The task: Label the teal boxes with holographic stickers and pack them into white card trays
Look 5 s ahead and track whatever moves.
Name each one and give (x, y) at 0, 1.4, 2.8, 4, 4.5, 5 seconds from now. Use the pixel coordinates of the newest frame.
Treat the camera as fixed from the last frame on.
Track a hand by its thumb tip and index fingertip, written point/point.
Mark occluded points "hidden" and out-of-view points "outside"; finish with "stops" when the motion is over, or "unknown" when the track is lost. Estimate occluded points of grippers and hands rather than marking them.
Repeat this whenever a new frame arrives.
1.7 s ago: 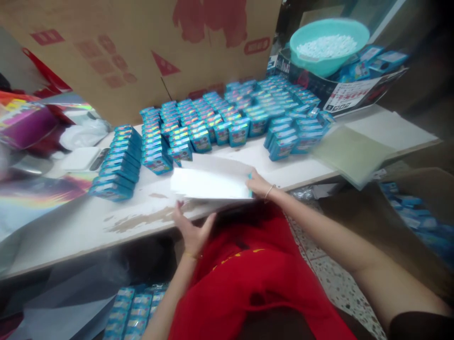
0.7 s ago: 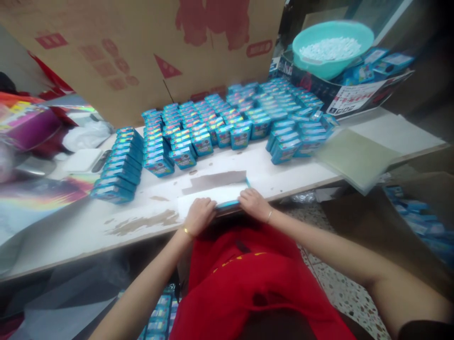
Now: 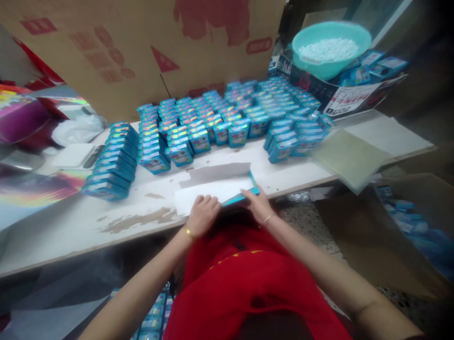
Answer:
white and teal card tray: (219, 189) (225, 194) (228, 183) (224, 189) (218, 184) (217, 179)
left hand: (217, 208)/(217, 210) (215, 216)/(219, 212) (210, 205)/(222, 201) (211, 227)/(219, 207) (222, 207)/(219, 206) unknown
right hand: (244, 190)/(250, 181) (250, 194)/(253, 183) (232, 217)/(222, 207) (232, 208)/(230, 208) (237, 210)/(228, 208) (230, 199)/(230, 185)

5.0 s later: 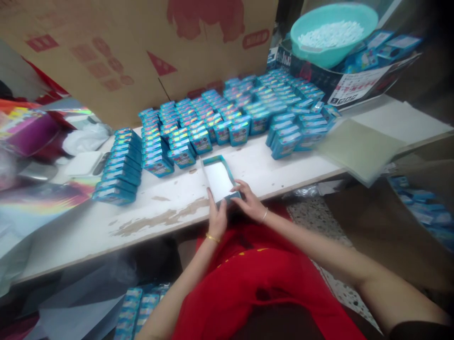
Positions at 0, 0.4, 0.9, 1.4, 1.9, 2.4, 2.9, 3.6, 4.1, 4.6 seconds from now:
white and teal card tray: (219, 178) (221, 179) (220, 172) (220, 175) (228, 182) (224, 180) (224, 176) (229, 182) stops
right hand: (233, 198)/(233, 184) (230, 207)/(229, 203) (231, 204)/(238, 184) (238, 206)/(237, 191) (251, 184)/(245, 181) (238, 191)/(233, 183) (244, 181)/(254, 166) (247, 184)/(253, 169) (247, 184)/(252, 169) (250, 179)/(252, 167)

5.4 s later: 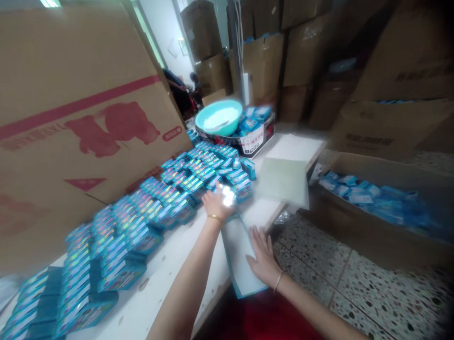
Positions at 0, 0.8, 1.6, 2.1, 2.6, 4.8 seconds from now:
white and teal card tray: (243, 255) (237, 259) (230, 250) (232, 246) hidden (177, 272)
stack of three teal boxes: (224, 196) (228, 233) (171, 245) stops
stack of three teal boxes: (240, 183) (240, 183) (241, 182) (237, 183) (235, 255) (173, 288)
left hand: (234, 206)/(216, 182) (231, 248)/(219, 211) (254, 194)/(246, 167) (243, 201)/(226, 161) (235, 279)/(230, 233) (224, 300)/(226, 272)
right hand: (251, 256)/(249, 229) (248, 247)/(239, 227) (238, 242)/(239, 224) (242, 237)/(241, 223) unknown

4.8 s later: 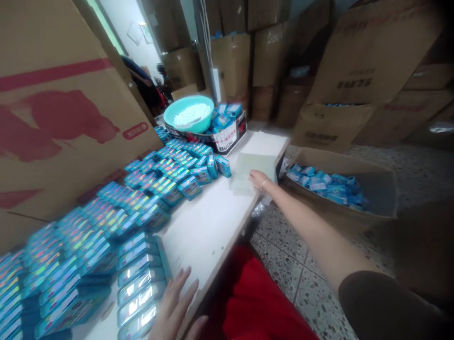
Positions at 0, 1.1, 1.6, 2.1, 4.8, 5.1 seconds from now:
white and teal card tray: (148, 288) (148, 288) (148, 288) (148, 288) (185, 339) outside
stack of three teal boxes: (139, 259) (139, 259) (139, 259) (139, 259) (188, 276) (190, 285)
stack of three teal boxes: (140, 304) (140, 304) (140, 304) (140, 304) outside outside
clear plastic sleeve: (252, 173) (211, 229) (215, 225) (199, 231) (202, 240) (197, 240)
left hand: (201, 311)/(201, 280) (211, 260)/(210, 248) unknown
right hand: (250, 177)/(250, 179) (214, 261)/(205, 244) (210, 253)/(202, 247) (191, 247)/(186, 244) (191, 253)/(186, 251) (179, 266)/(174, 260)

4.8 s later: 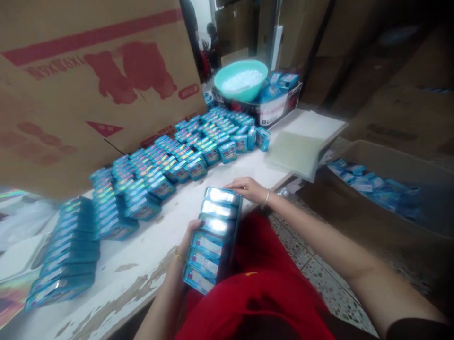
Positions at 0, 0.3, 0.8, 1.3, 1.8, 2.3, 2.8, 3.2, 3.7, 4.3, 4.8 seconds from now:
white and teal card tray: (215, 242) (212, 249) (197, 244) (195, 242) (194, 240) (193, 240) (190, 242) (187, 244) (181, 251) (174, 264) (171, 258)
stack of three teal boxes: (219, 210) (218, 217) (203, 218) (201, 216) (200, 215) (199, 216) (196, 217) (194, 220) (189, 227) (182, 238) (174, 228)
stack of three teal boxes: (206, 263) (206, 270) (189, 261) (186, 258) (184, 258) (184, 257) (179, 258) (174, 261) (171, 268) (162, 282) (163, 274)
clear plastic sleeve: (238, 184) (234, 182) (216, 185) (213, 184) (213, 185) (216, 183) (211, 183) (210, 191) (208, 193) (199, 200) (186, 197)
right hand: (229, 190)/(223, 190) (219, 195)/(213, 193) (218, 199)/(212, 191) (222, 204)/(222, 203) (220, 206)/(225, 206) (223, 205)/(225, 208) (223, 208)/(225, 215) (221, 214)/(223, 221) (215, 219)/(217, 226) (212, 227)/(215, 236) (196, 215)/(200, 221)

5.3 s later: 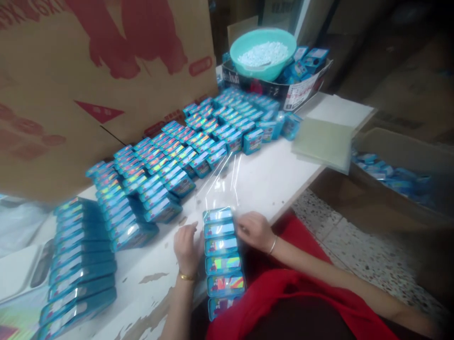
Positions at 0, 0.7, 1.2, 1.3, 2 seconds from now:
white and teal card tray: (224, 264) (224, 268) (216, 289) (216, 290) (201, 254)
stack of three teal boxes: (220, 230) (216, 234) (197, 265) (196, 268) (180, 252)
stack of three teal boxes: (226, 286) (228, 290) (229, 305) (229, 304) (219, 238)
clear plastic sleeve: (221, 194) (215, 222) (205, 275) (205, 278) (199, 245)
left hand: (201, 231)/(200, 224) (203, 267)/(199, 278) unknown
right hand: (239, 225)/(238, 228) (241, 248)/(244, 251) (250, 292)/(257, 291) (247, 286)/(253, 285) (235, 240)/(241, 242)

